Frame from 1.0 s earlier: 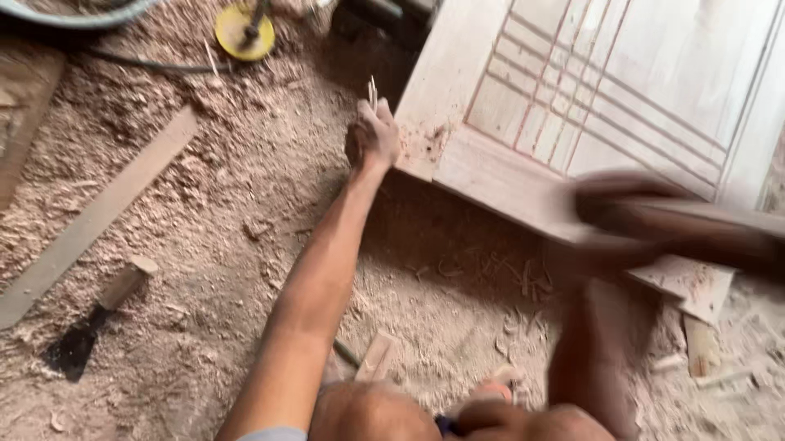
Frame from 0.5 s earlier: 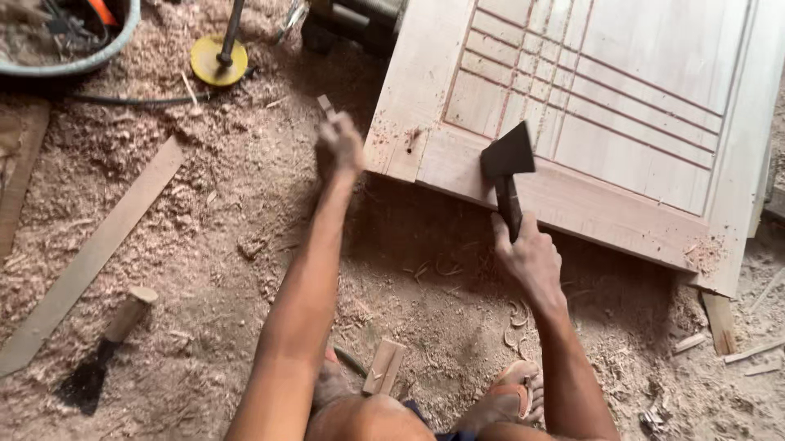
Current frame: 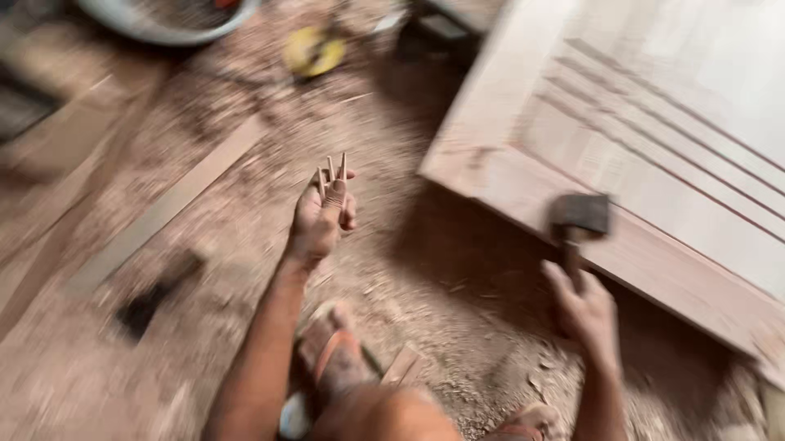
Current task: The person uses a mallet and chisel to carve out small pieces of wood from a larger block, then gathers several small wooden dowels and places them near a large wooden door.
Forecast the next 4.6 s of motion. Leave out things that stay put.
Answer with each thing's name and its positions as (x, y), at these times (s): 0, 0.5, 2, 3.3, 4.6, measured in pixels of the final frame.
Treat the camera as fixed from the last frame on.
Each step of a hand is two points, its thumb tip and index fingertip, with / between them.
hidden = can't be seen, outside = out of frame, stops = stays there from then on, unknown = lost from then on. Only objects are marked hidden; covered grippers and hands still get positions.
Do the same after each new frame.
hatchet with wooden handle: (577, 239) (579, 246) (574, 240) (622, 175) outside
bunch of small wooden dowels: (331, 174) (160, 292) (456, 135) (413, 67) hidden
wide chisel with wooden handle: (159, 294) (181, 282) hidden hidden hidden
left hand: (336, 179)/(352, 184) (173, 300)/(153, 289) (465, 140)/(459, 144) (440, 80)/(445, 88) (464, 97)/(446, 132)
right hand: (549, 268)/(557, 287) (548, 275)/(566, 284) (540, 262)/(559, 271) (532, 179)/(557, 171) (559, 214)/(562, 211)

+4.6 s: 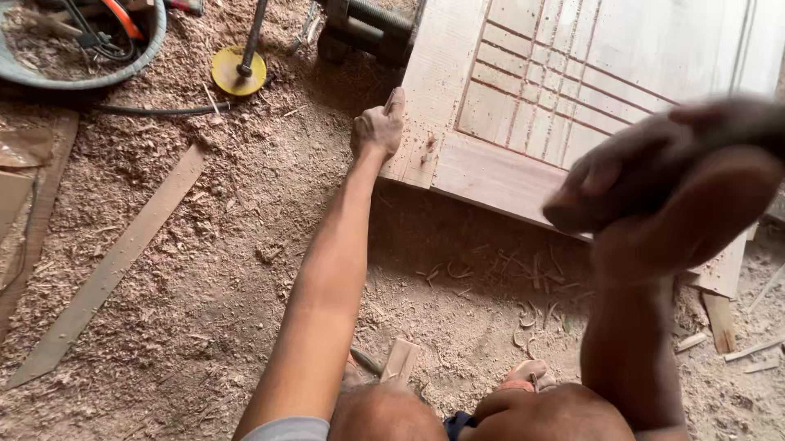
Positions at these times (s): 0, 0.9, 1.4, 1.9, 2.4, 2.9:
hatchet with wooden handle: (724, 141) (522, 246) (599, 373) (604, 369) (610, 394) (615, 405)
bunch of small wooden dowels: hidden (367, 103) (599, 177) (656, 202) (644, 196) (689, 206)
left hand: (394, 90)/(386, 128) (384, 93)/(363, 108) (612, 190)/(597, 203) (663, 206)/(662, 196) (638, 192)/(637, 192) (683, 217)/(691, 218)
right hand: (515, 187)/(517, 182) (513, 273)/(510, 277) (589, 386)/(561, 393) (600, 377)/(570, 382) (606, 401)/(574, 401) (612, 412)/(581, 410)

